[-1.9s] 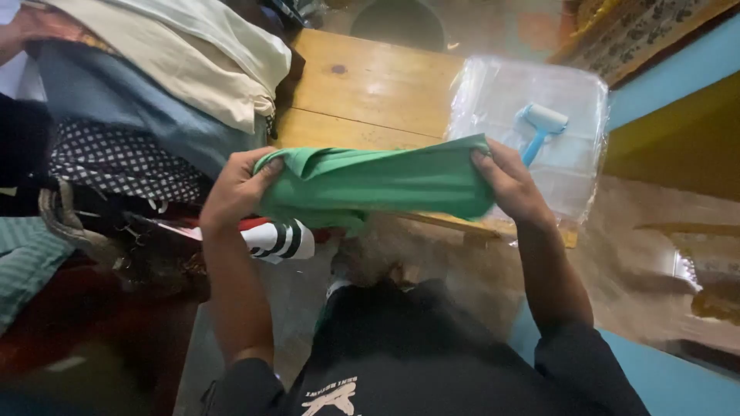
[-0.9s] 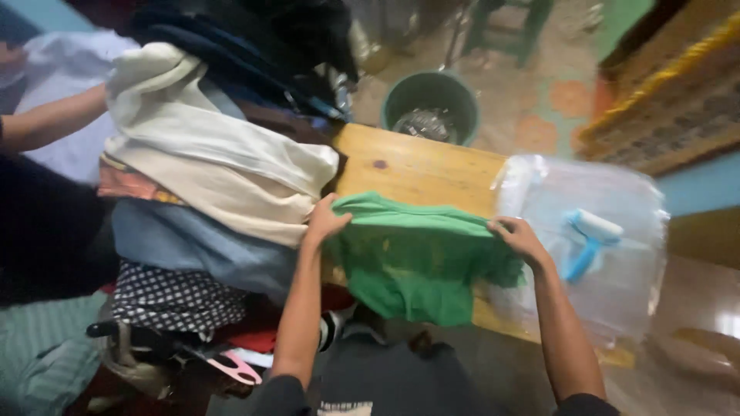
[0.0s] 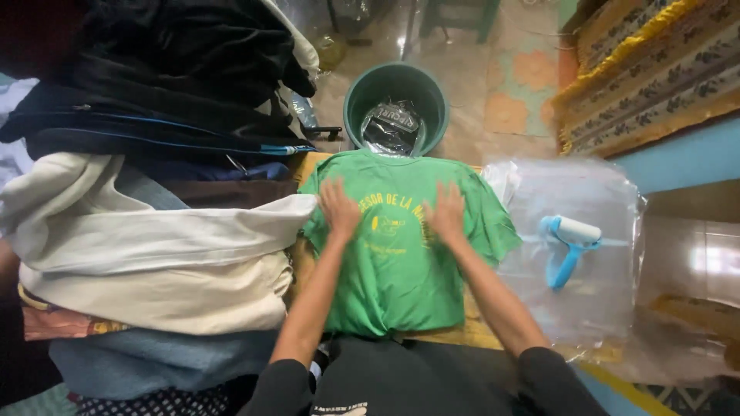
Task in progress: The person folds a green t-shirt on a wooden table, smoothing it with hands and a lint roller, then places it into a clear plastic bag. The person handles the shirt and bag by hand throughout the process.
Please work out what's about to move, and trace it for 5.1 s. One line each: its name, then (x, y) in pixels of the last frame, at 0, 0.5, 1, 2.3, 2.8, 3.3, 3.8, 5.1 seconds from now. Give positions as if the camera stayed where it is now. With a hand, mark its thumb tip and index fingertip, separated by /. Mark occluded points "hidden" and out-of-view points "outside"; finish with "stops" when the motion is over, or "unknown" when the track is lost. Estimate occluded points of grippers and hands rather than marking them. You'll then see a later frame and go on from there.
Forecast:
green t-shirt with yellow print: (393, 240) (384, 240) (388, 237) (382, 228) (384, 238) (377, 238) (378, 242) (382, 254)
left hand: (347, 202)/(339, 178) (307, 206)/(303, 203) (349, 201)/(327, 178) (400, 249)/(398, 220) (398, 198)/(395, 187) (368, 248)/(366, 245) (355, 307)/(333, 290) (386, 234)/(382, 228)
right hand: (423, 203)/(439, 183) (422, 225)/(435, 202) (427, 193)/(441, 174) (495, 206)/(510, 198) (428, 188)/(429, 177) (448, 305)/(471, 290) (460, 304)/(455, 303) (458, 321)/(470, 312)

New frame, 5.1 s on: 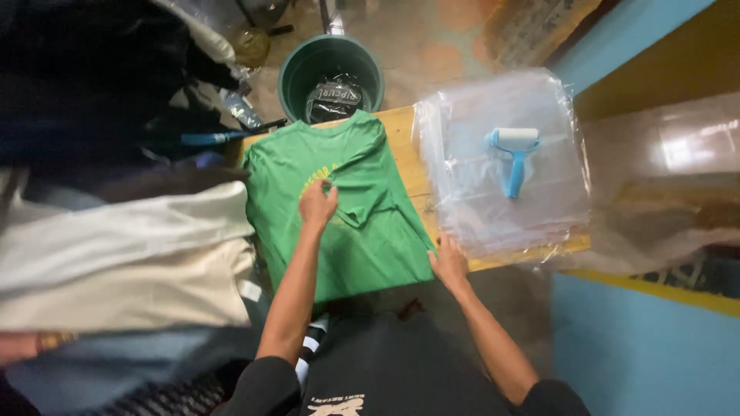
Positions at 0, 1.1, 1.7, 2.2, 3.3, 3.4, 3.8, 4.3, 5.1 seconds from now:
green t-shirt with yellow print: (338, 210) (358, 201) (352, 196) (342, 202) (346, 201) (342, 203) (343, 214) stops
left hand: (334, 189)/(330, 185) (385, 101)/(385, 102) (370, 116)/(352, 101) (350, 146)/(345, 146) (392, 248)/(380, 253) (398, 262)/(386, 269) (410, 290)/(397, 283) (389, 325)/(377, 316) (394, 271)/(385, 272)
right hand: (429, 253)/(439, 241) (418, 253)/(428, 250) (419, 264)/(424, 247) (413, 267)/(416, 260) (418, 285)/(422, 284) (423, 282)/(425, 284) (410, 298)/(417, 281) (426, 309)/(430, 301) (415, 275)/(420, 274)

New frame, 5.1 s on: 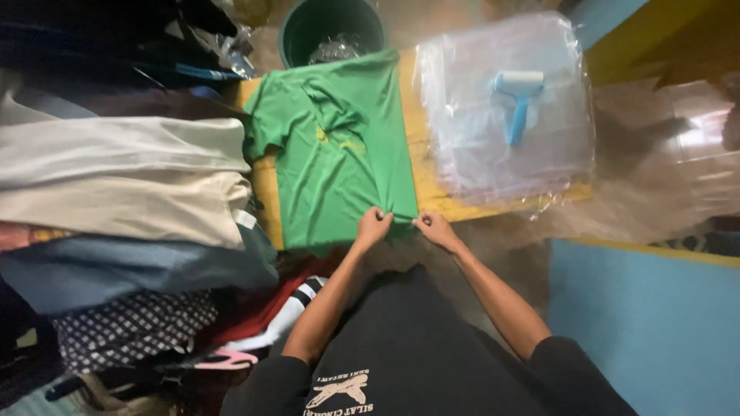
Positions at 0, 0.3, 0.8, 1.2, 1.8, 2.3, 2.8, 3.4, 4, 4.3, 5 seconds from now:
green t-shirt with yellow print: (338, 153) (338, 153) (340, 150) (340, 146) (348, 152) (344, 152) (353, 151) (347, 147) (350, 143) (345, 144) (343, 127)
left hand: (391, 215)/(383, 218) (393, 233)/(383, 231) (380, 231)/(375, 228) (341, 163)/(336, 169) (333, 193)/(324, 206) (329, 141)/(322, 144) (323, 99)/(318, 101) (320, 103)/(313, 101) (303, 89)/(290, 78) (288, 72)/(282, 71) (339, 110)/(320, 88)
right hand: (413, 221)/(418, 221) (409, 236)/(415, 221) (426, 229)/(433, 229) (401, 163)/(411, 168) (410, 187)/(420, 190) (410, 95)/(392, 70) (400, 69)/(411, 71) (393, 50)/(402, 54) (395, 57)/(396, 44) (395, 60)/(399, 49) (365, 79)/(375, 54)

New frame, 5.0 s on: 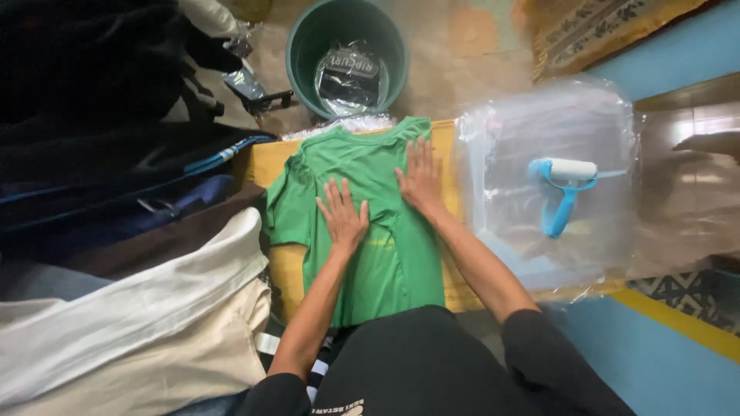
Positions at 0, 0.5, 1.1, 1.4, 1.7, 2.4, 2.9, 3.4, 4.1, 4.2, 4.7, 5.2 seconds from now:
left hand: (366, 203)/(345, 180) (362, 212)/(330, 193) (358, 222)/(346, 222) (366, 187)/(364, 175) (423, 130)/(415, 117) (339, 168)/(330, 159) (359, 220)/(343, 222) (364, 218)/(340, 204) (433, 207)/(420, 185) (412, 192)/(405, 178) (392, 154)/(390, 149) (382, 141)/(385, 139)
right hand: (396, 169)/(409, 142) (363, 171)/(357, 160) (351, 148)/(346, 142) (411, 156)/(421, 131) (412, 203)/(424, 177) (380, 181)/(373, 172) (331, 174)/(329, 168) (331, 164)/(327, 155) (418, 150)/(418, 126) (416, 152)/(428, 125) (399, 227)/(410, 222) (388, 225)/(395, 230)

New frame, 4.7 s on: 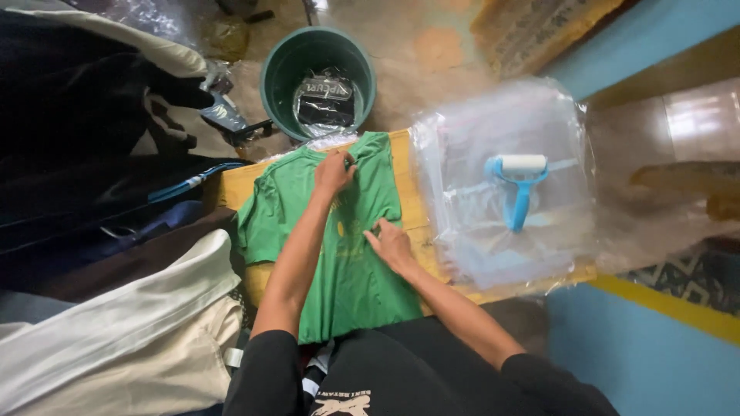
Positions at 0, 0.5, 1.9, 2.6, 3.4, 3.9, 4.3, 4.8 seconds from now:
green t-shirt with yellow print: (341, 240) (330, 242) (338, 243) (341, 259) (340, 268) (340, 248) (337, 242) (344, 243)
left hand: (355, 167)/(352, 162) (344, 156)/(347, 154) (377, 305)/(376, 307) (396, 339)/(390, 335) (355, 344)/(352, 334) (283, 259)/(274, 247) (251, 219)/(237, 216) (276, 215)/(266, 213)
right hand: (365, 235)/(375, 229) (355, 234)/(363, 238) (425, 320)/(430, 318) (417, 338)/(418, 335) (402, 304)/(405, 296) (350, 210)/(361, 183) (345, 190)/(366, 161) (288, 198)/(302, 194)

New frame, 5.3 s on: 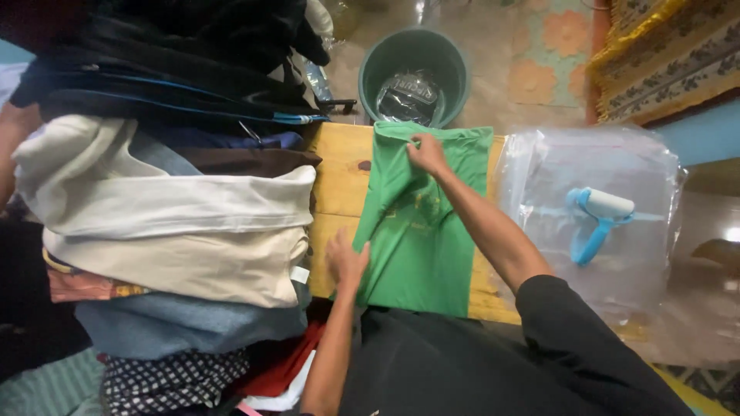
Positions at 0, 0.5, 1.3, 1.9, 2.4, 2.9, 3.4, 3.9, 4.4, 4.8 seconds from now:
green t-shirt with yellow print: (422, 220) (423, 221) (427, 223) (426, 223) (427, 233) (430, 232) (429, 229) (431, 228) (427, 235) (423, 224)
left hand: (368, 245)/(344, 229) (379, 261)/(372, 267) (389, 274)/(383, 276) (379, 314)/(364, 315) (414, 341)/(404, 326) (382, 316)/(369, 310) (367, 312)/(363, 307) (376, 314)/(382, 309) (373, 313)/(374, 301) (360, 302)/(362, 303)
right hand: (406, 145)/(410, 137) (403, 139)/(401, 132) (396, 256)/(402, 273) (390, 293)/(395, 286) (425, 324)/(426, 318) (412, 313)/(423, 302) (399, 303)/(399, 306) (378, 319)/(384, 296) (373, 319)/(374, 304) (390, 318)/(394, 312)

